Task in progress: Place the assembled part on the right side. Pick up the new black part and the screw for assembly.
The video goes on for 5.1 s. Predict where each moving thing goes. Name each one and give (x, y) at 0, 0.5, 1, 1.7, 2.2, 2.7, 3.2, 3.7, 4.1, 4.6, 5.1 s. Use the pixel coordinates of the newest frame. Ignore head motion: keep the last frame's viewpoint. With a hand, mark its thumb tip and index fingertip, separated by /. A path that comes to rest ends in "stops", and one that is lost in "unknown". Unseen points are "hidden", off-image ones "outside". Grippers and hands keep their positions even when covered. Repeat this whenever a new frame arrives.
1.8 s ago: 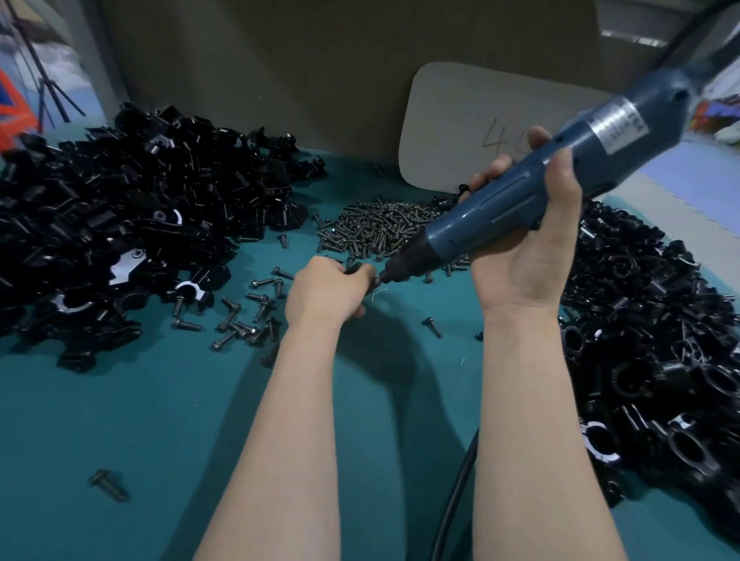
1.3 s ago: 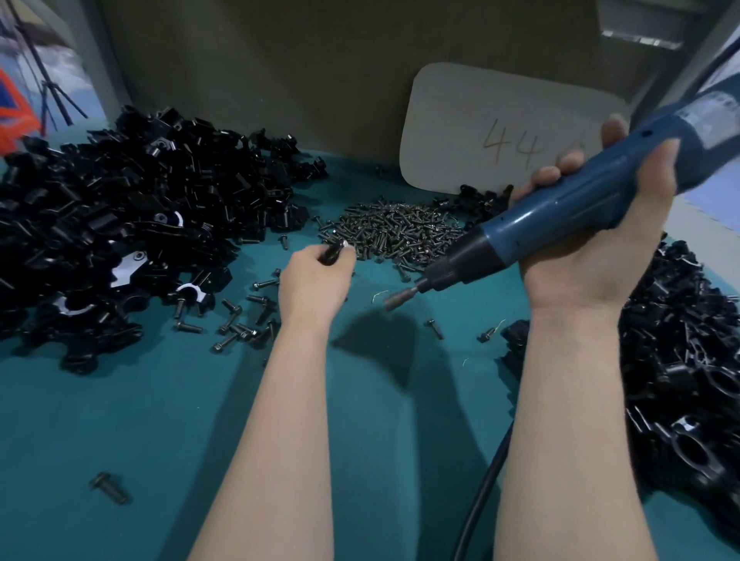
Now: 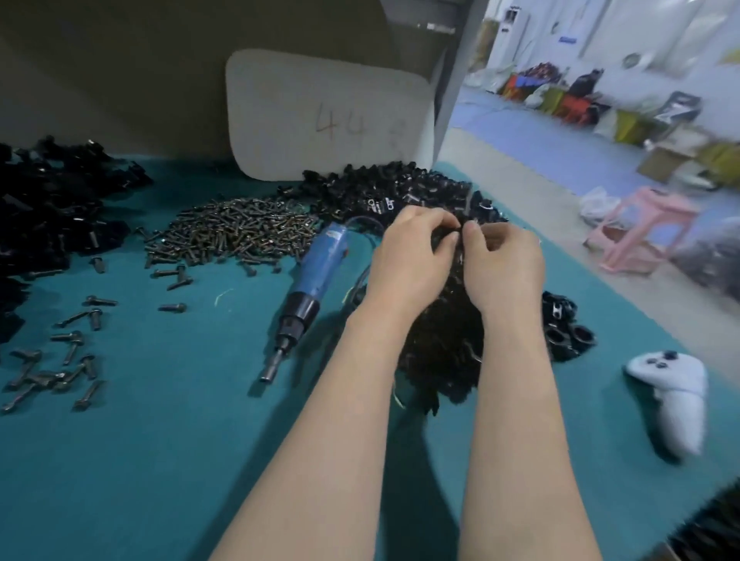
assembled black clamp: (450, 237) (454, 273) hidden hidden hidden hidden hidden hidden hidden hidden hidden
black clamp body: hidden hidden hidden hidden (158, 186) (290, 204) (316, 206) (306, 215) (255, 218) (188, 239) (185, 253)
black clamp cap: hidden hidden hidden hidden hidden hidden hidden hidden (303, 241) (233, 243) (229, 236)
left hand: (451, 234)/(458, 226) (447, 262)/(455, 250) (385, 236)/(390, 231) (43, 242)/(49, 234) (159, 183)/(146, 180) (294, 196)/(304, 196) (309, 191)/(323, 193) (298, 208)/(307, 190) (244, 201)/(247, 208) (210, 227)/(202, 218) (199, 241)/(178, 227)
right hand: (475, 217)/(468, 231) (469, 259)/(472, 265) (424, 215)/(425, 204) (92, 246)/(68, 218) (176, 182)/(166, 175) (366, 217)/(376, 203) (364, 220)/(382, 226) (366, 210)/(393, 227) (299, 201)/(300, 225) (225, 240)/(215, 236) (223, 242)/(230, 210)

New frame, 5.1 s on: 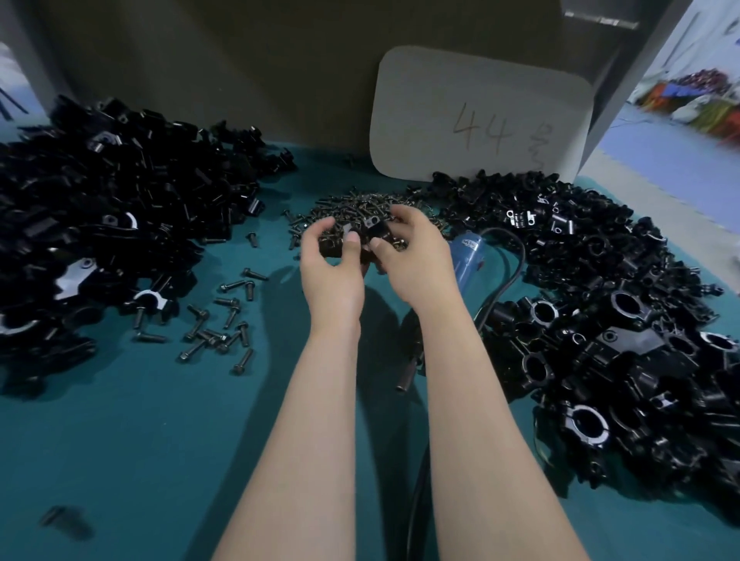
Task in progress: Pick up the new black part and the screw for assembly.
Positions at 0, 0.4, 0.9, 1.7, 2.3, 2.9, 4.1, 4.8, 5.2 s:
black clamp body: (338, 243) (344, 240) (361, 245) (359, 232) (362, 232) (364, 241) (284, 229) (346, 245) (356, 253)
black clamp cap: (378, 231) (368, 231) (389, 223) (370, 229) (375, 226) (374, 230) (305, 235) (356, 237) (364, 245)
metal screw: (310, 293) (310, 293) (310, 293) (310, 293) (310, 293) (310, 293) hidden (366, 236) (367, 238)
left hand: (352, 233)/(337, 216) (346, 243)/(339, 216) (348, 252)/(360, 242) (354, 240)/(355, 220) (357, 247)/(352, 219) (378, 245)/(351, 214) (295, 224)/(301, 232) (359, 232)/(354, 240) (375, 242)/(366, 250)
right hand: (373, 237)/(383, 206) (369, 235)/(366, 215) (388, 227)/(393, 226) (370, 232)/(375, 226) (370, 223)/(384, 209) (370, 232)/(386, 210) (324, 291)/(321, 275) (376, 228)/(367, 223) (379, 233)/(368, 229)

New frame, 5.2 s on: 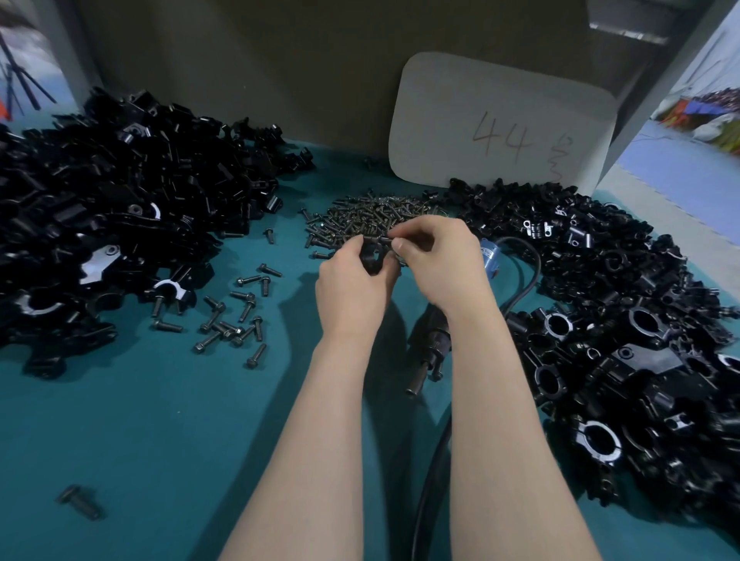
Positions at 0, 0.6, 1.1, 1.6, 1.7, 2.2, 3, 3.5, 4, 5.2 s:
black clamp body: (372, 254) (377, 258) (371, 258) (367, 255) (366, 253) (371, 239) (372, 249) (372, 244) (372, 241) (362, 244)
left hand: (392, 245)/(382, 253) (397, 249)/(367, 247) (392, 247)/(377, 267) (387, 246)/(352, 229) (386, 246)/(364, 230) (389, 245)/(390, 226) (390, 252)/(374, 229) (395, 245)/(388, 229) (383, 251)/(371, 228) (376, 256)/(356, 238)
right hand: (397, 236)/(387, 231) (405, 238)/(399, 241) (393, 237)/(386, 234) (387, 237)/(381, 236) (384, 235)/(379, 234) (394, 229)/(389, 230) (381, 239)/(376, 237) (387, 226)/(381, 227) (387, 230)/(379, 231) (379, 242)/(371, 222)

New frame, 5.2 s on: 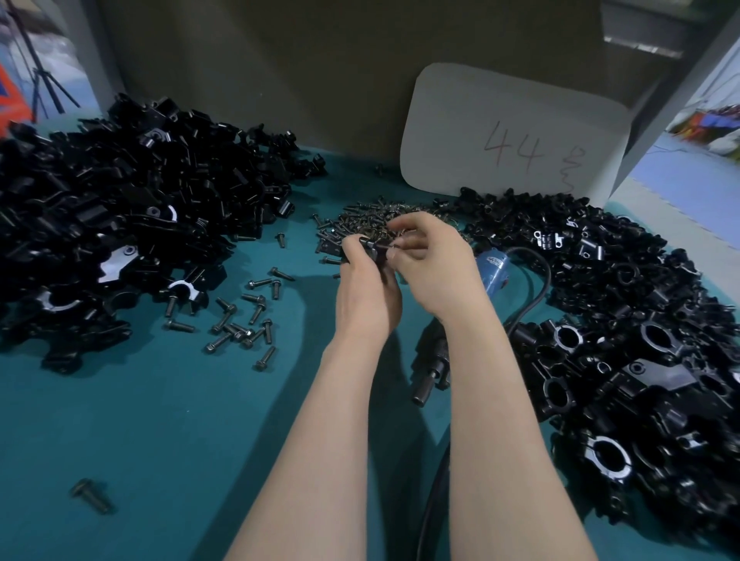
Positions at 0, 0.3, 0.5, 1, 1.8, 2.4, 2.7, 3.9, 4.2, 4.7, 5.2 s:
black clamp body: (372, 250) (371, 250) (373, 251) (369, 255) (275, 245) (323, 244) (358, 251) (354, 256) (361, 247) (356, 252) (290, 252)
black clamp cap: (382, 251) (381, 251) (381, 253) (376, 257) (282, 238) (332, 240) (370, 252) hidden hidden hidden hidden
metal screw: hidden hidden hidden hidden (354, 252) (366, 249) (380, 254) (367, 248) (365, 248) (361, 247) hidden
left hand: (386, 263)/(367, 244) (385, 259)/(367, 246) (389, 263)/(367, 243) (380, 261)/(363, 252) (291, 240)/(277, 242) (339, 236)/(322, 236) (371, 250)/(351, 244) (371, 253)/(356, 257) (380, 234)/(356, 244) (374, 258)/(347, 248) (302, 239)/(286, 246)
right hand: (389, 249)/(382, 229) (389, 241)/(390, 238) (389, 242)/(391, 245) (381, 249)/(384, 248) (368, 255)/(354, 250) (368, 243)/(367, 240) (388, 245)/(385, 245) (366, 241)/(371, 241) (375, 230)/(386, 260) (363, 238)/(373, 256) (334, 260)/(323, 246)

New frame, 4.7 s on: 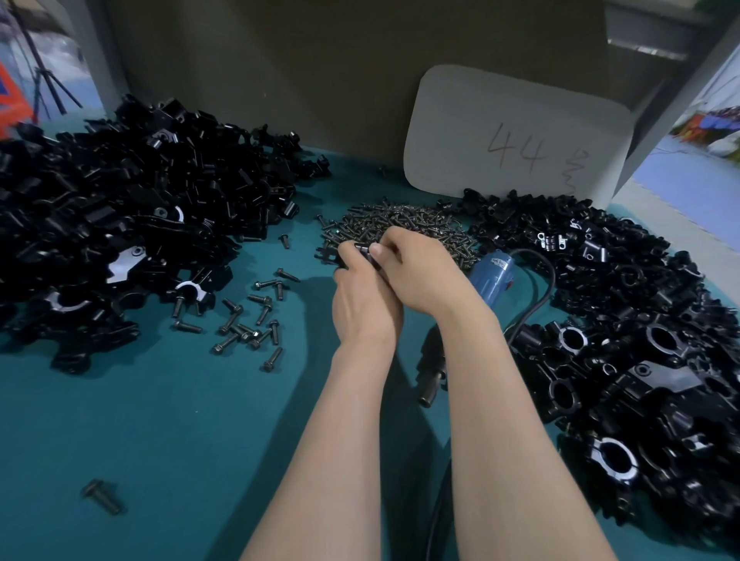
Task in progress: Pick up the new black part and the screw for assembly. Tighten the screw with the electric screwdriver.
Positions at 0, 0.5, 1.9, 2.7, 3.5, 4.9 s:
blue electric screwdriver: (488, 287) (488, 287) (488, 287) (488, 287) (472, 302) hidden
black clamp body: (362, 253) (296, 253) (364, 251) (365, 251) (348, 247) (355, 261)
black clamp cap: hidden hidden (374, 246) (376, 246) (357, 240) hidden
left hand: (380, 260)/(353, 249) (309, 240)/(292, 247) (383, 246)/(382, 241) (384, 242)/(383, 243) (365, 239)/(367, 244) (365, 267)/(349, 276)
right hand: (370, 240)/(379, 258) (339, 261)/(328, 247) (392, 254)/(391, 260) (395, 256)/(392, 263) (436, 276)/(500, 261) unknown

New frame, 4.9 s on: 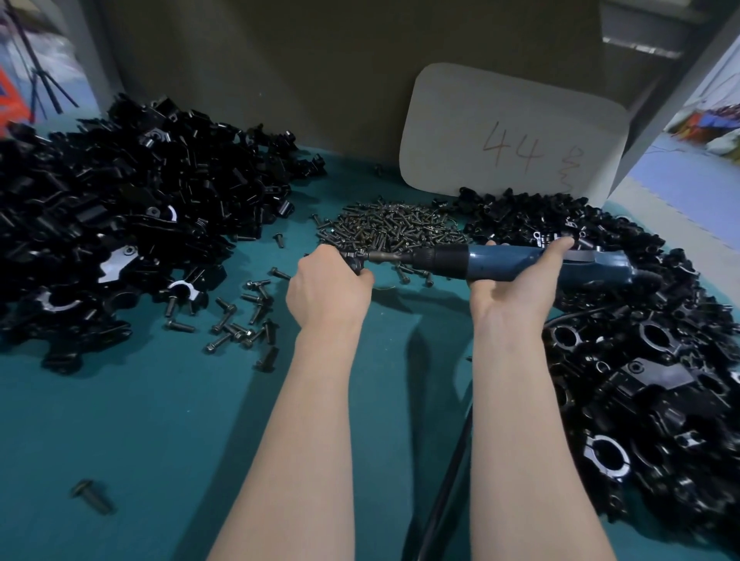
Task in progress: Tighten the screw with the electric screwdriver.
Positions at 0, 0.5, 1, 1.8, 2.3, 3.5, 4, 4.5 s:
blue electric screwdriver: hidden hidden (519, 248) (517, 242) (516, 237) (537, 219) (535, 213) (532, 206)
black clamp body: (349, 259) (355, 261) (352, 261) (351, 261) (352, 261) (334, 250) stops
left hand: (359, 265)/(343, 275) (362, 268)/(347, 276) (363, 270)/(345, 281) (357, 265)/(342, 279) (358, 268)/(343, 282) (350, 243)/(346, 245) (343, 239)/(339, 246) (350, 241)/(348, 247)

